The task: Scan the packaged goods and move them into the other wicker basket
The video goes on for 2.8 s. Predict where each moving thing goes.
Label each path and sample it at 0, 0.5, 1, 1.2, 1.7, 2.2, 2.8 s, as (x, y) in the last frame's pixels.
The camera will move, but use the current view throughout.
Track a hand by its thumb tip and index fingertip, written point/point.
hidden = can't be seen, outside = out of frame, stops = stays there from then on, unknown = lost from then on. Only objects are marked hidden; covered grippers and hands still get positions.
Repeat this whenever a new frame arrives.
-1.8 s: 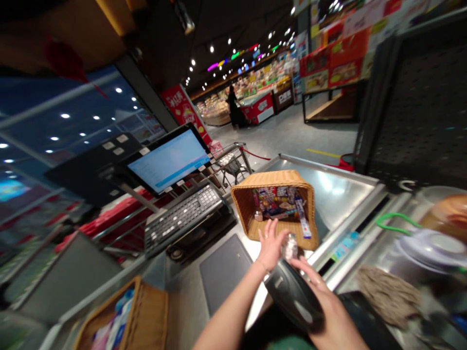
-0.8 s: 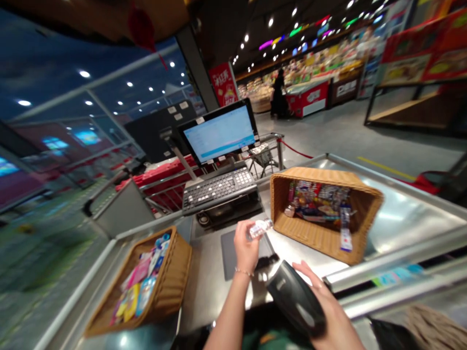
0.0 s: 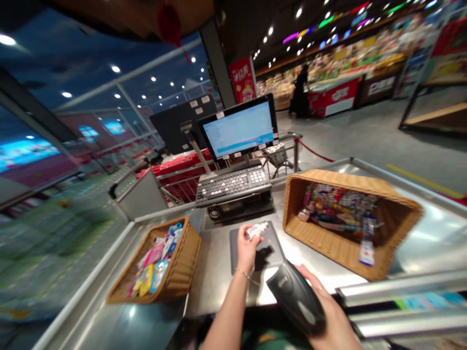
black handheld barcode scanner: (296, 297) (296, 295) (299, 293) (299, 293) (298, 294) (298, 294) (287, 303)
small clear candy bottle: (257, 230) (257, 225) (261, 228) (256, 225) (253, 224) (250, 222) (243, 224)
left hand: (261, 232)/(253, 228) (258, 231)/(251, 221) (256, 234)/(253, 224) (252, 232)/(248, 223) (249, 231)/(245, 221) (246, 229)/(242, 220) (240, 231)/(235, 222)
right hand: (297, 300)/(286, 278) (296, 300)/(284, 281) (299, 298)/(288, 276) (301, 299)/(287, 279) (299, 296)/(284, 280) (296, 296)/(286, 273) (289, 315)/(275, 288)

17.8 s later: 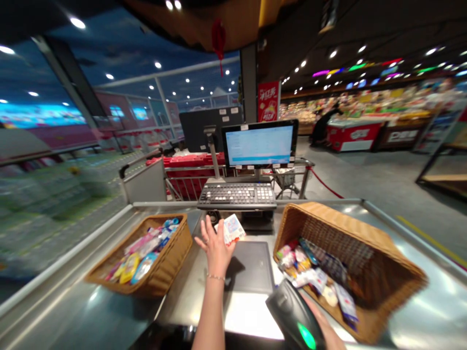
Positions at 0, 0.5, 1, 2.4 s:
flat white packet with red edge: (231, 228) (229, 229) (224, 230) (205, 234)
left hand: (232, 240)/(222, 221) (229, 240)/(220, 221) (226, 242)/(216, 223) (206, 247)/(194, 229)

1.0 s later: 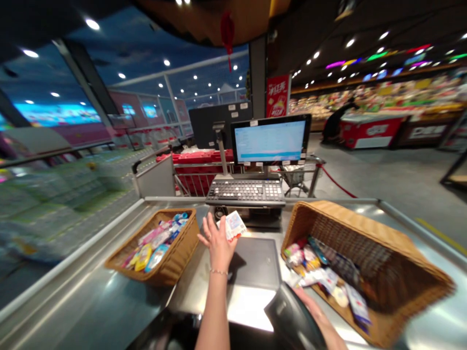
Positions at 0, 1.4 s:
flat white packet with red edge: (232, 226) (214, 229)
left hand: (234, 237)/(224, 218) (215, 241)/(203, 223)

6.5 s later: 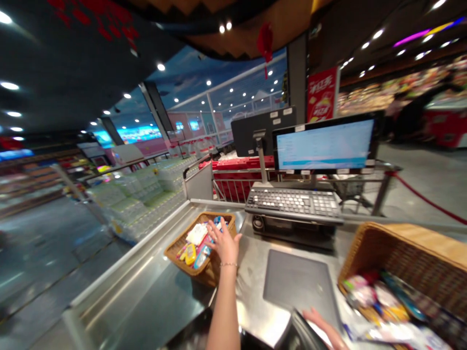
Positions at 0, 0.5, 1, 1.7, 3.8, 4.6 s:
long white and blue snack packet: (381, 332) (381, 332) (381, 332) (381, 332) (381, 332) (306, 249)
left hand: (237, 234)/(222, 218) (257, 240)/(243, 222) (270, 246)/(259, 225) (298, 261)/(292, 234) (353, 322)/(356, 305) (291, 256)/(291, 250)

